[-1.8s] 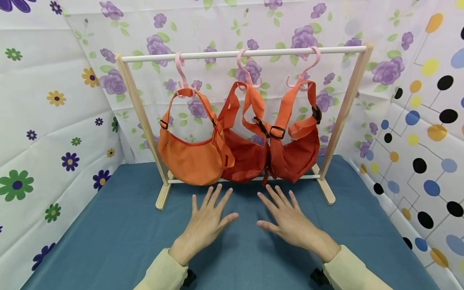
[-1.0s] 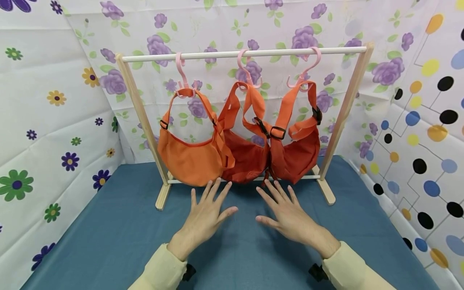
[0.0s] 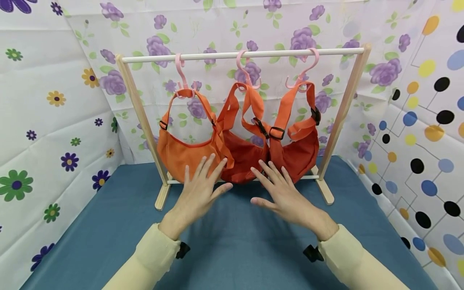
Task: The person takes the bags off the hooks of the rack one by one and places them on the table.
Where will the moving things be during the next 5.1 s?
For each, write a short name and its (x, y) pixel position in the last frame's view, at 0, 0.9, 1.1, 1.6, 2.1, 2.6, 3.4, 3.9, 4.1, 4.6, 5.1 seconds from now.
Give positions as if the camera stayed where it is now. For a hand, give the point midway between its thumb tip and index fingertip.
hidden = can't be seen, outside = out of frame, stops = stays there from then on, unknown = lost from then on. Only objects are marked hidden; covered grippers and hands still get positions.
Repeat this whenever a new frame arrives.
left hand: (227, 172) (218, 150) (216, 143) (208, 129) (203, 112) (200, 103) (194, 92) (191, 84) (190, 80) (188, 72) (188, 66)

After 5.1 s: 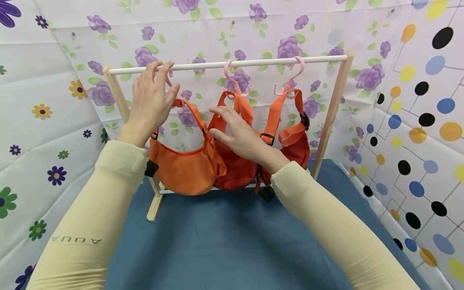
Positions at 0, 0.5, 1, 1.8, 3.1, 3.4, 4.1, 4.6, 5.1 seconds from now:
light orange crescent shoulder bag: (185, 172) (185, 172) (185, 172) (185, 172) (184, 171) (195, 173) (194, 169) (194, 181) (197, 181)
right hand: (207, 121) (205, 120) (205, 121) (192, 120) (190, 111) (189, 105) (182, 92) (180, 99) (182, 104)

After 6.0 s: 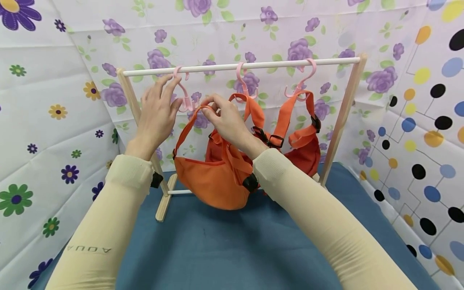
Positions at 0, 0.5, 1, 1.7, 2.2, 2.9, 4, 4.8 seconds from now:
light orange crescent shoulder bag: (215, 184) (217, 186) (219, 187) (208, 182) (196, 177) (184, 174) (174, 181) (171, 198)
left hand: (180, 90) (190, 123) (194, 154) (177, 147) (162, 121) (167, 113) (139, 124) (133, 144)
right hand: (199, 109) (204, 108) (207, 110) (222, 116) (229, 140) (226, 173) (223, 173) (219, 179)

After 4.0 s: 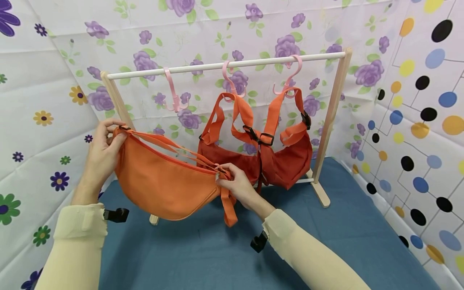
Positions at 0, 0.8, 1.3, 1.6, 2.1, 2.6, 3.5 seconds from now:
light orange crescent shoulder bag: (164, 183) (162, 201) (157, 209) (152, 220) (145, 233) (135, 244) (122, 251)
left hand: (125, 127) (121, 148) (118, 159) (117, 169) (113, 184) (100, 195) (84, 214)
right hand: (214, 173) (210, 180) (204, 185) (199, 193) (192, 202) (181, 211) (171, 220)

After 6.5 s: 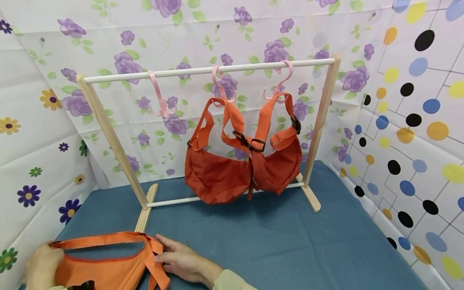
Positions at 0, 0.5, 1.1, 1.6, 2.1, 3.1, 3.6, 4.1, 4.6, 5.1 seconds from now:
light orange crescent shoulder bag: (100, 276) outside stops
right hand: (154, 243) (157, 237) (168, 220) (175, 211) (187, 199) (203, 186) (215, 179) (228, 171) (236, 165) (241, 160)

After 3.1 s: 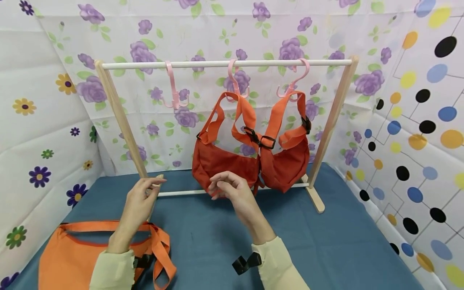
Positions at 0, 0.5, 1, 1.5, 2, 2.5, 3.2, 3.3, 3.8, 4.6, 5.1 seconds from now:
left hand: (162, 181) (173, 183) (184, 177) (196, 173) (205, 171) (216, 162) (218, 146) (217, 144) (217, 130) (216, 115) (217, 109)
right hand: (212, 180) (225, 173) (238, 166) (246, 161) (252, 156) (259, 144) (258, 126) (258, 123) (256, 106) (248, 81) (243, 71)

